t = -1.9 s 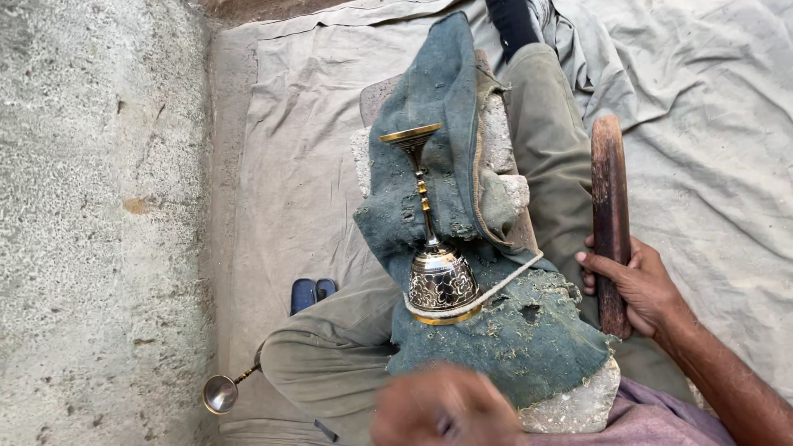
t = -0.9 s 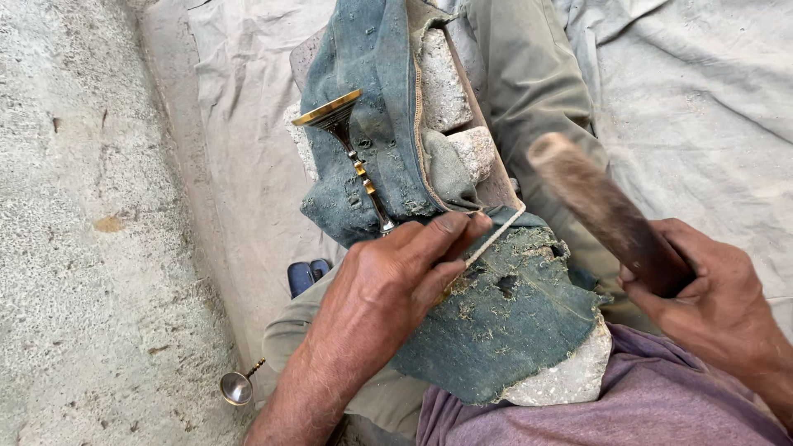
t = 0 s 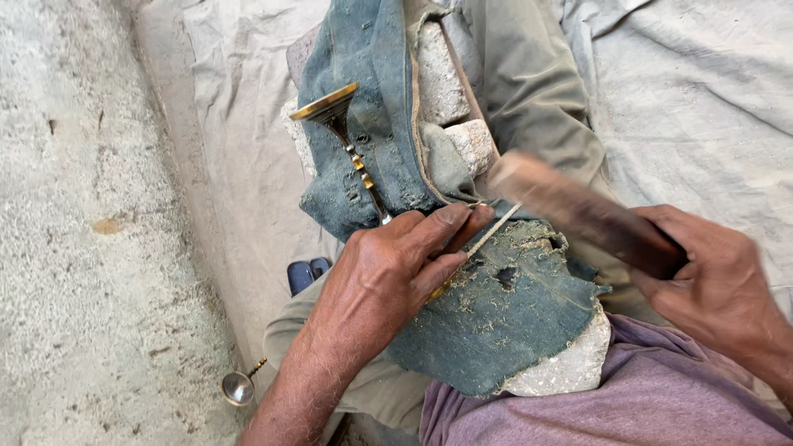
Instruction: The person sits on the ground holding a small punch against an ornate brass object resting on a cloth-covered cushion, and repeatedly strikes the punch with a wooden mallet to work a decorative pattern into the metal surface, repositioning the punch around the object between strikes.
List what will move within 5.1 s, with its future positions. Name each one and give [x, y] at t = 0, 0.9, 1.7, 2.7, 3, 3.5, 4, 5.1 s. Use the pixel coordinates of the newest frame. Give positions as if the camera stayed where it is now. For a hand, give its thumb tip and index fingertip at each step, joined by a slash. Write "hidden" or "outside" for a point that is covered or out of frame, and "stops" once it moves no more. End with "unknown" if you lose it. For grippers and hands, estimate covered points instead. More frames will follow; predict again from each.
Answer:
dark wooden mallet stick: [590, 218] [624, 209] [597, 232] [619, 256] [607, 256] [646, 139] [462, 165] [401, 191]
small brown metal punch: [460, 235] [465, 237] [468, 240] [481, 247] [479, 254] [370, 255] [363, 250] [373, 248]
left hand: [465, 266]/[481, 212] [464, 265]/[483, 211] [463, 268]/[491, 214] [468, 280]/[496, 223] [463, 279]/[493, 230] [394, 262]/[353, 232] [392, 254]/[338, 230] [403, 254]/[354, 222]
right hand: [632, 269]/[629, 235] [629, 276]/[623, 237] [634, 280]/[634, 239] [647, 301]/[656, 271] [640, 310]/[645, 270] [643, 233]/[663, 161] [578, 181]/[517, 96] [529, 167]/[445, 115]

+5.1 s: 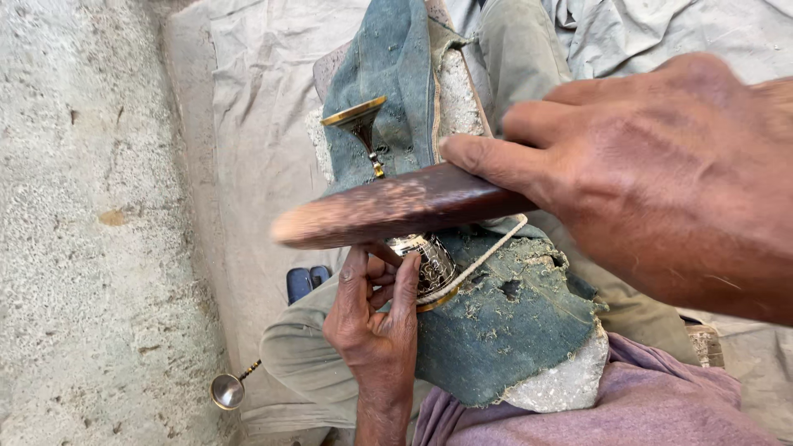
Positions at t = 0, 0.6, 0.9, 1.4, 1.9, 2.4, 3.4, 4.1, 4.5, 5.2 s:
dark wooden mallet stick: [421, 202] [425, 179] [460, 182] [494, 167] [508, 130] [531, 156] [534, 129] [529, 109] [540, 137] [583, 117]
small brown metal punch: [387, 255] [390, 248] [394, 246] [397, 243] [399, 238] [402, 237] [402, 217] [406, 213] [412, 213] [423, 212]
left hand: [414, 263]/[371, 229] [417, 263]/[381, 230] [417, 262]/[381, 223] [418, 260]/[384, 217] [421, 259]/[387, 215] [423, 260]/[392, 211] [427, 242]/[400, 196] [425, 239]/[391, 190] [429, 241]/[400, 191] [436, 242]/[409, 188]
right hand: [541, 189]/[467, 137] [556, 187]/[485, 119] [550, 194]/[499, 117] [578, 179]/[534, 109] [594, 179]/[550, 112] [591, 183]/[562, 114] [616, 167]/[563, 100] [610, 171]/[570, 106] [621, 179]/[583, 112] [626, 178]/[614, 102]

